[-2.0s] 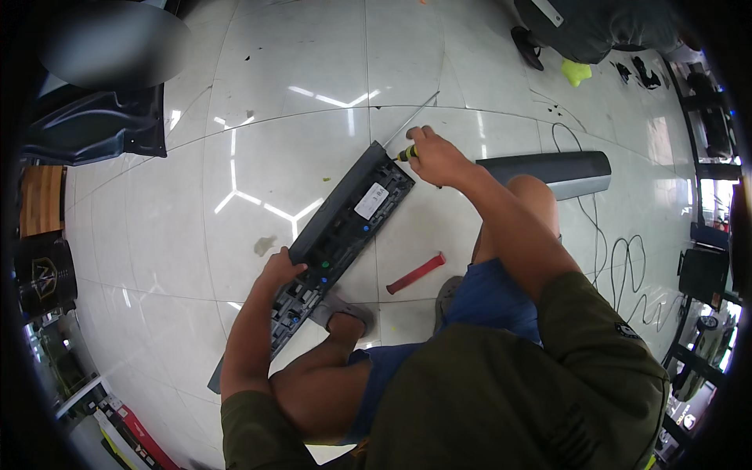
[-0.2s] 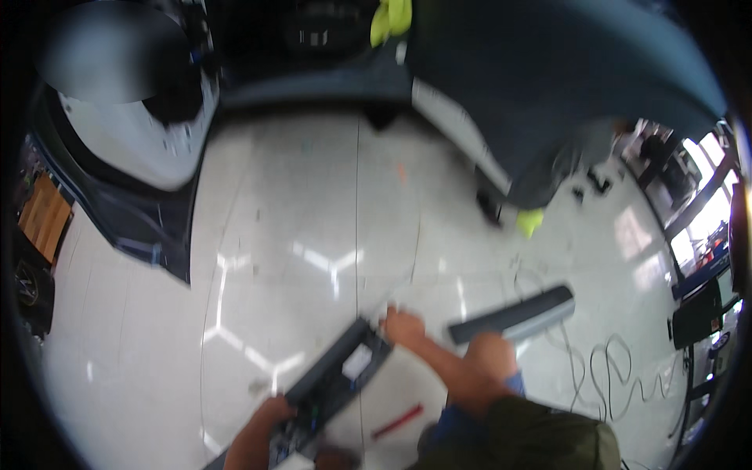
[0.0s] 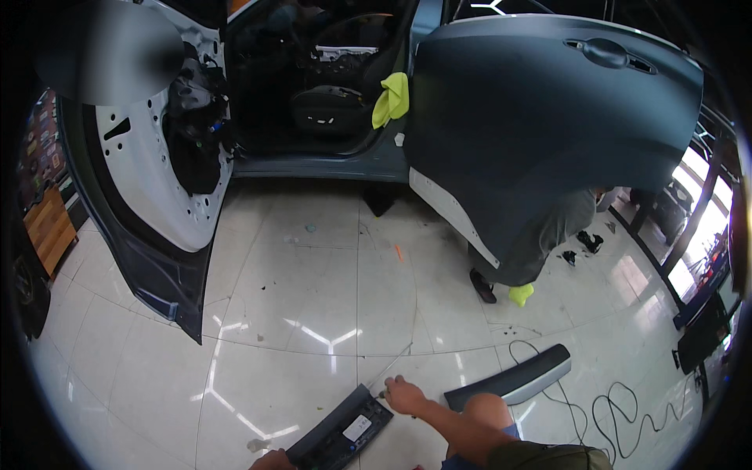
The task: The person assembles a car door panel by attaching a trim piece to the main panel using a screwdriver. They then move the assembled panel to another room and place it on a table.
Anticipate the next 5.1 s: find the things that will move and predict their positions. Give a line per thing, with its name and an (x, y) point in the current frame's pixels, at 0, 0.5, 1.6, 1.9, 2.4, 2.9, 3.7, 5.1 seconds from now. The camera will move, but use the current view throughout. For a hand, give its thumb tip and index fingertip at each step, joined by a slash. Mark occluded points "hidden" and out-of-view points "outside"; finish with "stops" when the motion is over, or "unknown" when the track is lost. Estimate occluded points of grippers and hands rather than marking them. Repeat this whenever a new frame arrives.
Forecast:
long black door trim panel: (335, 441) (315, 455) hidden hidden outside outside outside outside
yellow and black screwdriver: (384, 395) (426, 370) (440, 419) stops
small black screw: hidden hidden hidden (398, 372) (434, 400) (505, 431) hidden hidden
right hand: (385, 395)/(393, 385) (437, 370)/(432, 365) (411, 425)/(409, 422) (400, 379)/(395, 377) (443, 404)/(438, 395) (511, 437)/(511, 432) (475, 429)/(484, 423) (486, 432)/(490, 426)

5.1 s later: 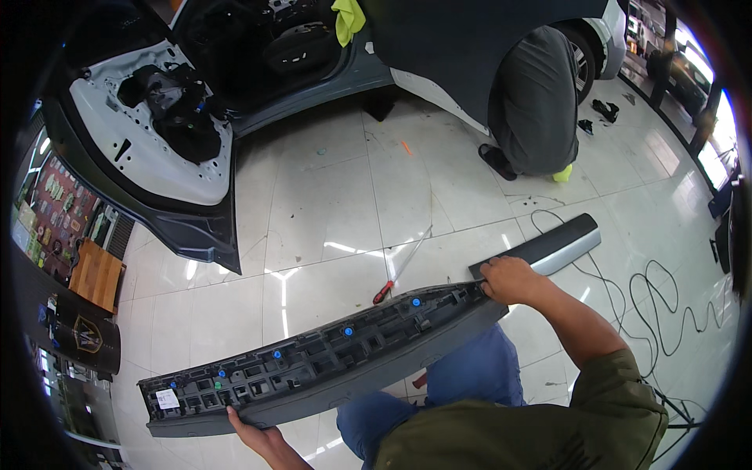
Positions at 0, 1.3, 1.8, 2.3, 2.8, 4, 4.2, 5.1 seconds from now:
long black door trim panel: (317, 367) (313, 379) (323, 367) (329, 357) (327, 361) (331, 361) stops
yellow and black screwdriver: (435, 270) (435, 270) (517, 280) (549, 283) (518, 293) (520, 282) (526, 280) (527, 265)
left hand: (227, 409)/(234, 398) (200, 410)/(205, 404) (215, 412)/(218, 401) (225, 407)/(226, 397) stops
right hand: (489, 286)/(495, 281) (434, 353)/(429, 344) (511, 296)/(515, 288) (561, 276)/(565, 251) (536, 275)/(537, 256) (539, 261)/(540, 240) (543, 267)/(541, 246) (554, 238)/(553, 221)

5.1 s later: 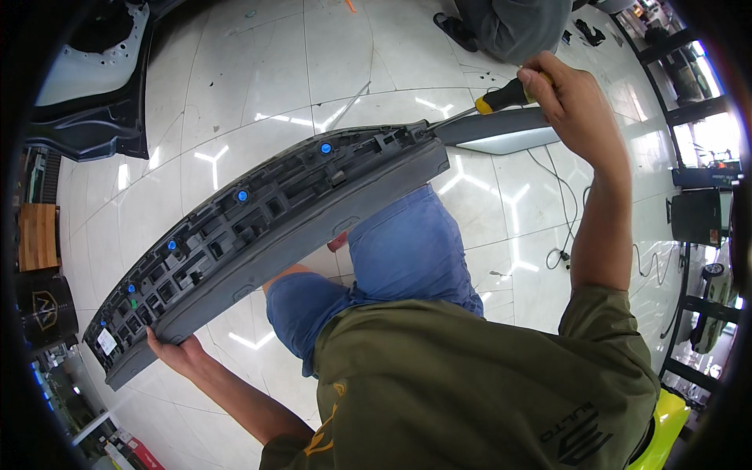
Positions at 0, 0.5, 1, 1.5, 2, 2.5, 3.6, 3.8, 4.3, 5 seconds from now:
long black door trim panel: (247, 239) (243, 242) (244, 238) (215, 252) (171, 280) (172, 278) (239, 240) (232, 245) (156, 356) (195, 334)
yellow and black screwdriver: (503, 98) (496, 89) (499, 73) (508, 57) (489, 28) (469, 16) outside outside (352, 100) (338, 171)
left hand: (147, 330)/(148, 316) (148, 332)/(148, 319) (149, 329)/(150, 315) (153, 325)/(153, 310) (158, 325)/(158, 312) (158, 323)/(158, 311) (158, 328)/(160, 314) (156, 332)/(157, 316) (133, 398)/(128, 387) (214, 335)/(198, 329)
right hand: (526, 92)/(527, 75) (506, 83)/(512, 64) (510, 66)/(512, 43) (517, 55)/(518, 30) (501, 20)/outside (496, 7)/outside (488, 6)/outside outside (366, 81)/(367, 64) (351, 160)/(352, 145)

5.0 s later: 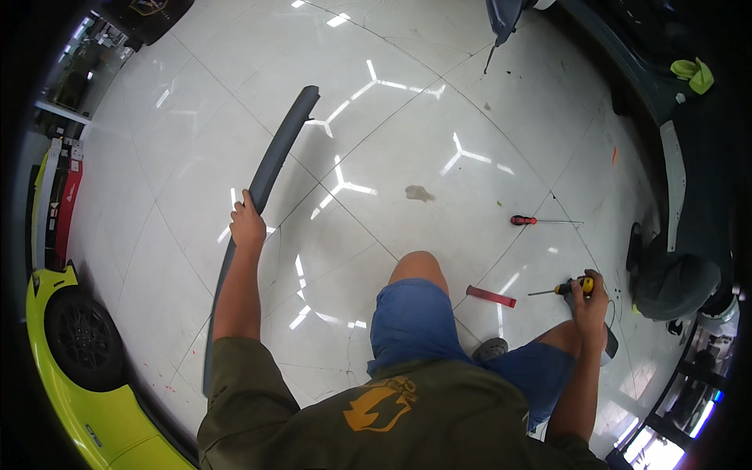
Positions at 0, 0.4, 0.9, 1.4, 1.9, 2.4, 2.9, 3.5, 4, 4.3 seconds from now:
long black door trim panel: (249, 211) (295, 210) (314, 219) (392, 197) stops
short black and silver trim panel: (609, 341) (609, 341) (609, 341) (609, 341) (608, 332) (574, 348) (548, 332) (532, 331) (565, 323) (565, 319)
yellow and black screwdriver: (571, 288) (563, 285) (650, 366) (581, 372) (534, 370) stops
handful of small black screws: hidden hidden hidden (638, 298) (638, 298) (633, 289) (628, 281) (618, 282) (639, 311) (645, 362)
left hand: (254, 215)/(245, 191) (293, 244)/(284, 216) (304, 245)/(293, 219) (513, 285)/(537, 263) (562, 296)/(587, 286) (525, 337)/(525, 329) (480, 335)/(474, 335) (448, 337)/(437, 332) (505, 309)/(489, 303) (492, 278)/(496, 266)
right hand: (575, 283)/(585, 273) (570, 293)/(581, 283) (644, 374)/(654, 361) (524, 386)/(526, 387) (608, 336)/(609, 334) (624, 281)/(632, 283) (623, 285)/(624, 282) (615, 282)/(616, 278) (638, 308)/(635, 303) (648, 348)/(646, 343)

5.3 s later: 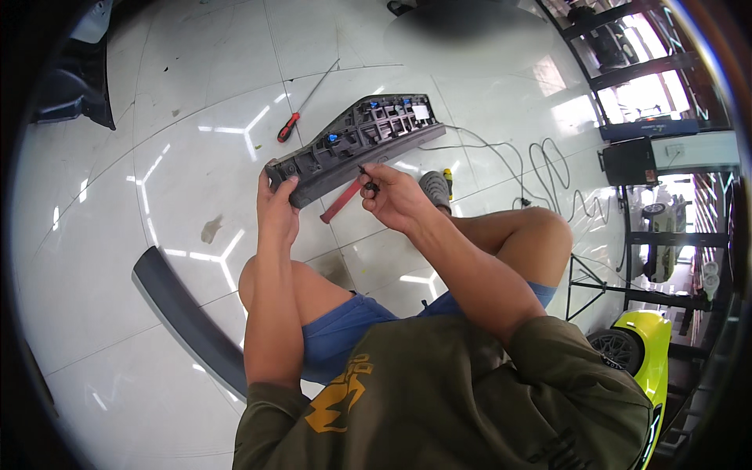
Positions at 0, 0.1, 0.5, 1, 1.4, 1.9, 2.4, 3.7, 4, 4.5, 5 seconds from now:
short black and silver trim panel: (358, 143) (362, 142) (369, 154) (386, 156) (382, 155) (389, 157) (392, 153) (393, 152) (391, 154) (381, 151) (386, 147)
handful of small black screws: (370, 184) (376, 187) (334, 178) hidden hidden hidden hidden hidden hidden hidden hidden
left hand: (295, 177)/(280, 160) (301, 176)/(285, 156) (305, 195)/(282, 166) (333, 199)/(299, 171) (333, 195)/(302, 166) (342, 199)/(310, 168) (337, 192)/(312, 166) (345, 195)/(319, 165) (336, 197)/(315, 169) (282, 203)/(274, 181) (282, 195)/(262, 168)
right hand: (368, 167)/(367, 170) (375, 169)/(374, 169) (336, 185)/(338, 180) (341, 184)/(345, 173) (341, 184)/(346, 172) (342, 174)/(343, 168) (344, 178)/(345, 169) (345, 180)/(355, 172) (339, 167)/(350, 177) (487, 137)/(479, 138) (438, 197)/(443, 194)

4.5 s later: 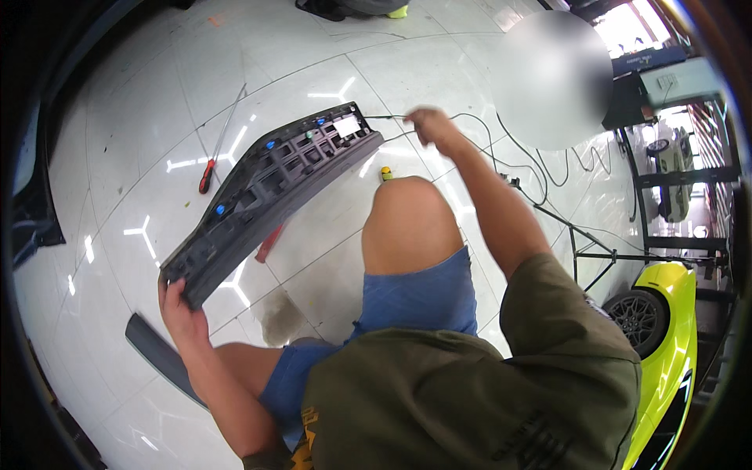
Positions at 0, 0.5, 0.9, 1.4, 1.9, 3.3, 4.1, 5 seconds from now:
short black and silver trim panel: (268, 192) (272, 187) (263, 190) (252, 210) (255, 205) (252, 204) (253, 193) (248, 206)
yellow and black screwdriver: (385, 174) (388, 188) (403, 76) (233, 192) (238, 190) (237, 192) (236, 222) (213, 231)
left hand: (183, 282)/(176, 259) (178, 277)/(162, 252) (194, 258)/(191, 245) (195, 255)/(193, 241) (197, 255)/(196, 244) (200, 259)/(200, 247) (200, 263)/(198, 250) (200, 258)/(196, 243)
right hand: (414, 121)/(407, 125) (392, 198)/(399, 192) (392, 91)/(393, 85) (217, 223)/(219, 198) (224, 222)/(222, 195) (222, 222)/(222, 200) (244, 234)/(242, 187) (222, 246)/(212, 200)

